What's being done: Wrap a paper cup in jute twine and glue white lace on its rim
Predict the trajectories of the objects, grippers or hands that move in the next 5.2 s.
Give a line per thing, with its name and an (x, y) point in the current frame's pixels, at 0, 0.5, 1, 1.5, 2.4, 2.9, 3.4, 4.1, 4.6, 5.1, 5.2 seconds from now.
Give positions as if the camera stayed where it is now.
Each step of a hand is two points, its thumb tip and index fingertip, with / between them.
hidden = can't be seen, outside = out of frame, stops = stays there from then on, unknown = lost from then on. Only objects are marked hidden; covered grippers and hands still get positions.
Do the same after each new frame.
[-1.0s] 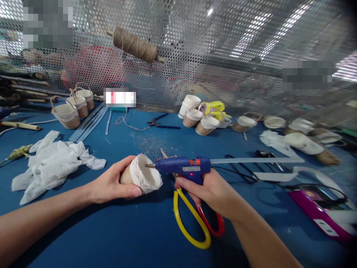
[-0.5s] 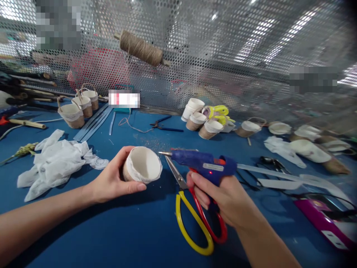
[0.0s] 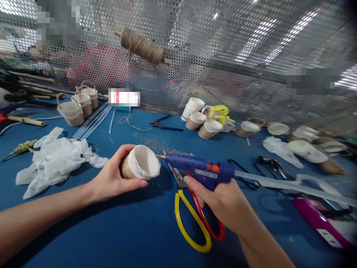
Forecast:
twine-wrapped paper cup with white lace rim: (141, 164) (141, 163) (139, 162) (138, 160) (137, 159) (138, 160) (138, 161) (145, 168) (145, 168) (146, 174) (146, 176)
blue hot glue gun: (201, 170) (200, 171) (200, 171) (200, 172) (200, 172) (199, 172) (199, 173) (189, 161) (193, 164) (205, 168) (201, 168)
left hand: (146, 182)/(139, 152) (146, 181)/(138, 151) (145, 178)/(136, 149) (144, 176)/(135, 147) (143, 174)/(134, 146) (142, 176)/(136, 147) (143, 177)/(137, 147) (144, 192)/(144, 156) (146, 189)/(146, 156) (143, 187)/(151, 164) (140, 187)/(152, 166)
right hand: (184, 176)/(202, 197) (183, 177)/(186, 185) (183, 177)/(183, 180) (182, 178)/(185, 185) (184, 187)/(180, 180) (190, 182)/(181, 176) (190, 182)/(184, 179) (184, 168)/(181, 183) (180, 172)/(179, 186) (188, 177)/(188, 187) (187, 176)/(186, 187)

